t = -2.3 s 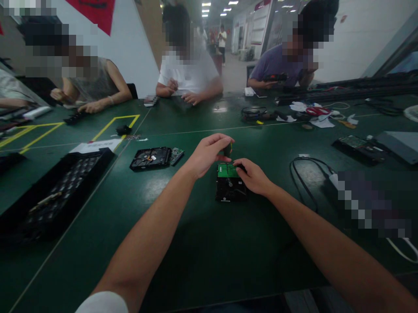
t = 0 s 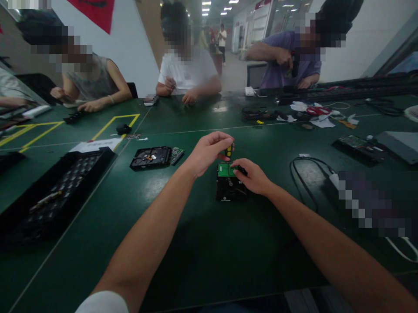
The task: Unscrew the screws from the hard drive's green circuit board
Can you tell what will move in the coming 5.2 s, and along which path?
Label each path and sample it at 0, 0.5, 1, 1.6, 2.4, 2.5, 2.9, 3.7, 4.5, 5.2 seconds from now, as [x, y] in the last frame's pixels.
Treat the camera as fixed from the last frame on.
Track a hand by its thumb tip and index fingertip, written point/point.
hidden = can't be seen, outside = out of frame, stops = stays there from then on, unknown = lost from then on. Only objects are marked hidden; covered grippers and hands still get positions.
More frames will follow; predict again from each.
yellow and black screwdriver: [229, 151] [230, 152] [230, 152] [229, 150] [230, 150] [232, 151] [233, 153] [236, 157] [229, 149] [224, 152]
left hand: [234, 140]/[234, 142] [236, 140]/[233, 144] [235, 139]/[233, 143] [233, 138]/[234, 140] [242, 145]/[243, 144] [244, 145]/[245, 146] [238, 140]/[243, 145] [242, 143]/[246, 150] [240, 140]/[243, 141] [232, 138]/[231, 144]

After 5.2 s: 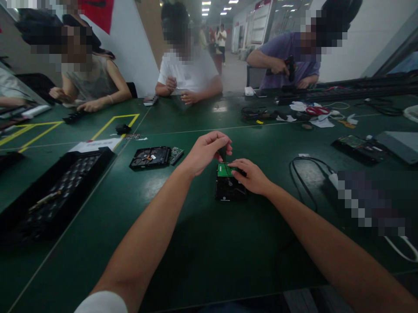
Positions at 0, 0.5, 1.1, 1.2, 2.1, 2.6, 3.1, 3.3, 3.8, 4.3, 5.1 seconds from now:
yellow and black screwdriver: [223, 152] [230, 153] [234, 152] [232, 151] [223, 152] [231, 150] [234, 153] [234, 153] [231, 153] [228, 152] [228, 152]
left hand: [231, 138]/[230, 144] [236, 140]/[235, 147] [239, 140]/[243, 145] [236, 138]/[239, 142] [235, 141]/[229, 145] [236, 139]/[241, 144] [245, 148]/[235, 147] [245, 148]/[246, 143] [237, 139]/[236, 146] [235, 136]/[238, 142] [235, 139]/[236, 142]

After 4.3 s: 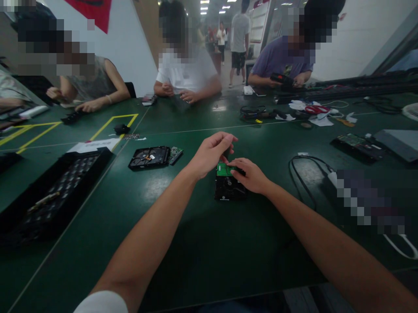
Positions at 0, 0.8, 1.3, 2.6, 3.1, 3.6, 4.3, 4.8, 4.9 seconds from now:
left hand: [234, 136]/[237, 142] [233, 138]/[235, 142] [232, 139]/[234, 141] [235, 137]/[238, 143] [233, 137]/[232, 141] [235, 138]/[229, 143] [233, 138]/[232, 143] [229, 135]/[235, 139] [230, 136]/[234, 141]

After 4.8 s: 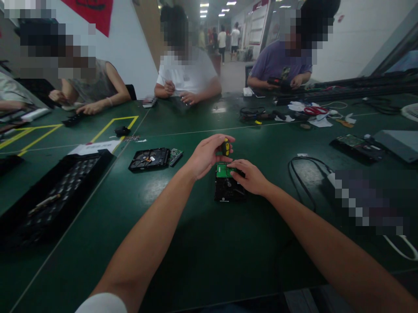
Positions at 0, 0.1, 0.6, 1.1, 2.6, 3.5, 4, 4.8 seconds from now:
left hand: [228, 136]/[234, 140] [228, 137]/[233, 142] [230, 139]/[233, 139] [234, 142]/[229, 144] [231, 141]/[230, 143] [237, 145]/[232, 146] [233, 139]/[236, 145] [238, 145]/[230, 146]

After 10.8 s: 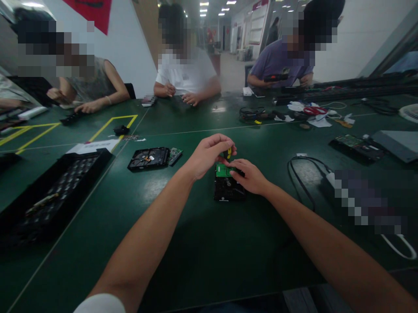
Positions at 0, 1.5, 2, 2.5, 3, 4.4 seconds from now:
left hand: [234, 142]/[234, 146] [230, 141]/[226, 142] [233, 139]/[234, 143] [233, 139]/[233, 144] [238, 143]/[234, 146] [241, 147]/[230, 149]

